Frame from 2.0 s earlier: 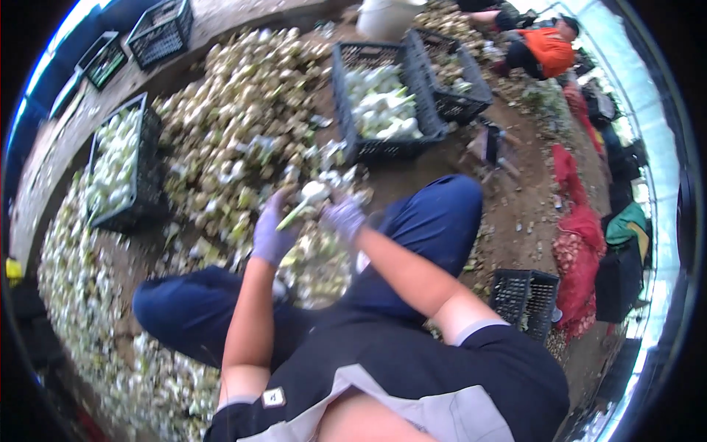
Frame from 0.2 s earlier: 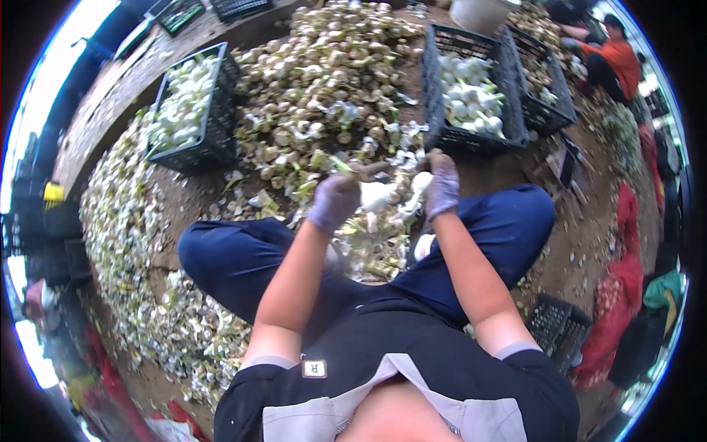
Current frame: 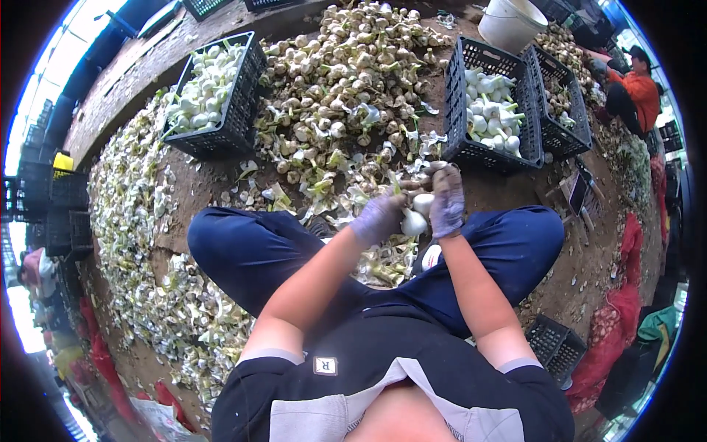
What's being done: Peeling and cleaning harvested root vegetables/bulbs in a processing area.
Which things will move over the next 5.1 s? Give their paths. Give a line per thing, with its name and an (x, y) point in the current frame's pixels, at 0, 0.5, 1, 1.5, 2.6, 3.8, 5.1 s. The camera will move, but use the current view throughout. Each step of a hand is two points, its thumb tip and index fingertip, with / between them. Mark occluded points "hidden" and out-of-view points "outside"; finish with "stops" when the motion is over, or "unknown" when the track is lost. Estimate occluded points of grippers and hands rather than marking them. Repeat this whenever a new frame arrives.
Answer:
white garlic bulb with long green stem: (412, 223) (286, 115) hidden hidden hidden hidden hidden
peeled white garlic bulb: (423, 203) (276, 104) hidden hidden hidden hidden hidden
garlic bulb with stem: hidden hidden hidden hidden (366, 149) (379, 176) (392, 179)
left hand: (405, 197)/(416, 188) (268, 103)/(276, 98) (340, 154)/(337, 139) (378, 173)/(376, 161) (217, 177)/(218, 149) (343, 162)/(357, 159) (381, 179)/(377, 158)
right hand: (440, 174)/(433, 170) (443, 170)/(439, 166) (469, 176)/(469, 168) (434, 188)/(432, 181) (374, 145)/(370, 133) (373, 192)/(391, 167) (396, 192)/(393, 188)

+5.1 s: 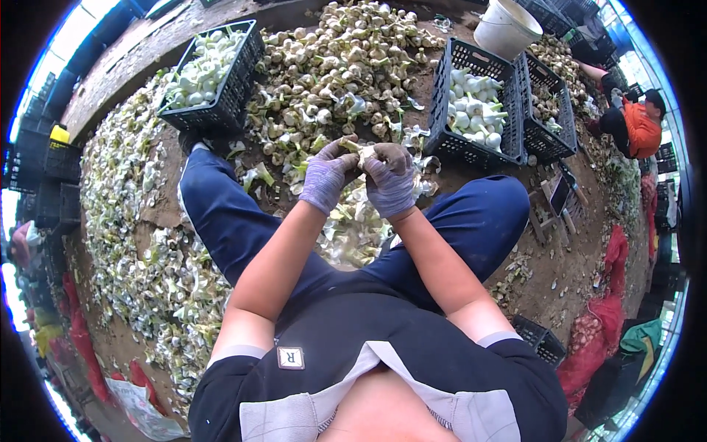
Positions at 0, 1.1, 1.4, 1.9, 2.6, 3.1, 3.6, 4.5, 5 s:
garlic bulb with stem: (367, 157) (374, 171) (386, 160) (369, 140) (367, 145) (411, 164) (403, 167) (390, 172) (381, 170)
left hand: (356, 157)/(355, 139) (336, 168)/(337, 157) (381, 181)/(384, 154) (351, 146)/(351, 141) (352, 148)/(353, 147) (368, 223)/(376, 199) (292, 213)/(292, 211) (300, 220)/(308, 205) (258, 223)/(253, 220)
right hand: (370, 170)/(366, 163) (382, 146)/(367, 147) (396, 150)/(396, 146) (395, 147)/(391, 158) (388, 144)/(398, 135) (413, 147)/(411, 148) (404, 150)/(401, 148) (379, 167)/(381, 165) (381, 151)/(377, 155)

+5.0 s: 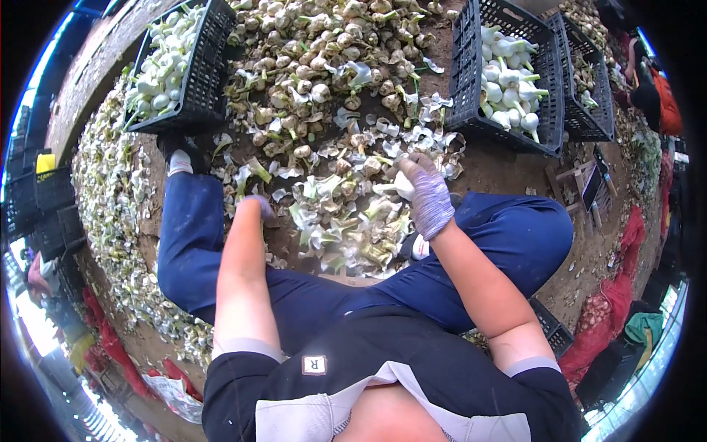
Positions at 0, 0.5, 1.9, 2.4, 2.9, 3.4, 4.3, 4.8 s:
garlic bulb with stem: (404, 185) (402, 193) (355, 172) hidden hidden hidden (391, 184) (393, 187)
garlic bulb with stem: hidden hidden (333, 149) (349, 157) (355, 156) (394, 154) (377, 163) (359, 154)
left hand: (268, 218)/(262, 213) (341, 158)/(332, 149) (315, 150)/(330, 139) (339, 149)/(339, 130) (332, 152)/(331, 127) (378, 179)/(387, 170) (366, 181)/(367, 165) (346, 169)/(340, 158)
right hand: (404, 161)/(399, 162) (387, 191)/(386, 175) (360, 175)/(343, 154) (371, 172)/(348, 158) (369, 176)/(378, 134) (386, 153)/(381, 140) (385, 149)/(385, 154) (383, 151)/(378, 158)

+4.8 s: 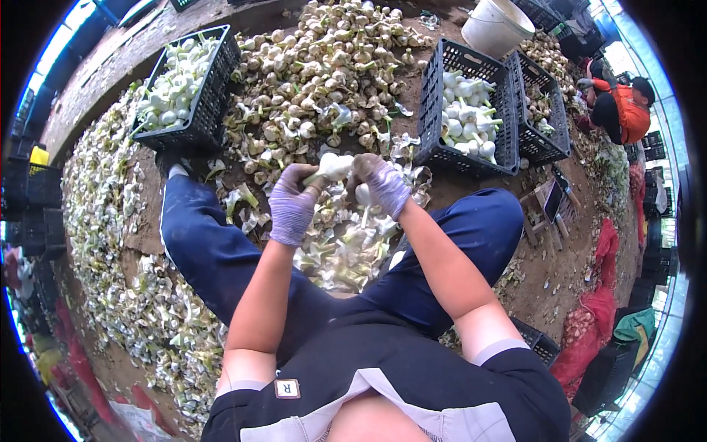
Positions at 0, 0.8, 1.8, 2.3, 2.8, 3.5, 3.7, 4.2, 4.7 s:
garlic bulb with stem: (363, 194) (320, 176) hidden hidden hidden hidden hidden hidden hidden
garlic bulb with stem: (335, 167) (337, 181) hidden hidden hidden hidden hidden hidden hidden
left hand: (323, 180)/(319, 171) (314, 187)/(316, 185) (322, 194)/(325, 179) (292, 236)/(299, 229) (324, 182)/(331, 174) (348, 198)/(360, 194) (352, 251)/(358, 236) (264, 262)/(263, 258) (399, 223)/(406, 216)
right hand: (355, 161)/(350, 173) (351, 153)/(344, 154) (408, 153)/(401, 151) (436, 155)/(428, 150) (461, 160)/(453, 151) (453, 170)/(446, 163) (451, 166)/(444, 156) (512, 145)/(499, 130) (502, 139)/(485, 129)

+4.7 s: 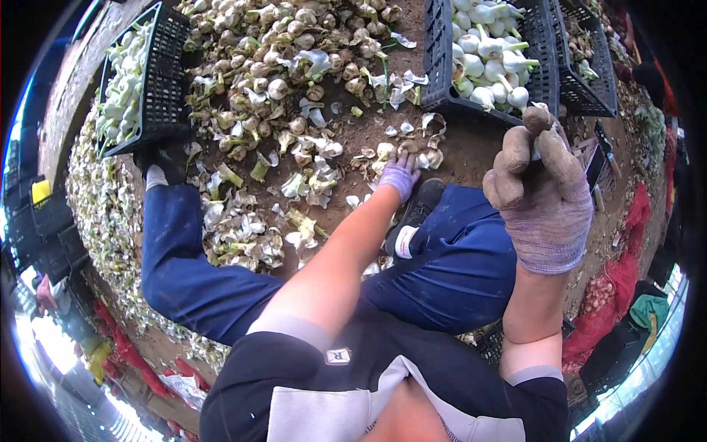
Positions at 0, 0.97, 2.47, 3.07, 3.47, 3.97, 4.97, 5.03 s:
small unpeeled garlic bulb: hidden hidden hidden (312, 141) (321, 99) hidden hidden hidden
left hand: (410, 180)/(419, 169) (314, 158)/(304, 138) (285, 196)/(284, 171) (325, 150)/(310, 127) (320, 100)/(312, 86) (321, 115)/(315, 101) (249, 209)/(251, 200) (240, 209)/(240, 201)
right hand: (556, 142)/(526, 115) (475, 122)/(433, 105) (438, 118)/(399, 101) (450, 122)/(414, 108) (453, 120)/(418, 108) (445, 127)/(414, 115) (431, 125)/(397, 112) (427, 123)/(393, 111)

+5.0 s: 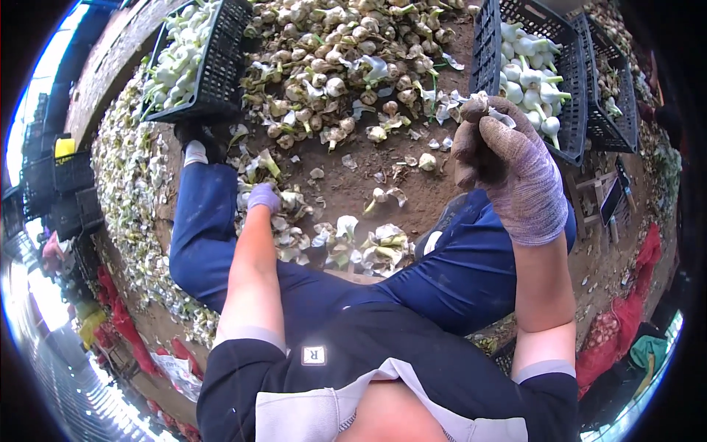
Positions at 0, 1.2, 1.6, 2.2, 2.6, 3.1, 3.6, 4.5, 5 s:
left hand: (274, 199)/(274, 192) (336, 191)/(339, 183) (390, 194)/(382, 178) (191, 219)/(180, 208) (296, 216)/(292, 205) (287, 314)/(279, 299) (266, 297)/(255, 285) (295, 243)/(296, 235) (284, 248)/(275, 239)
right hand: (494, 123)/(467, 112) (489, 121)/(464, 113) (501, 121)/(481, 111) (472, 98)/(457, 87) (505, 83)/(499, 75) (532, 55)/(526, 51) (453, 38)/(451, 24) (453, 284)/(453, 295) (472, 320)/(482, 310)

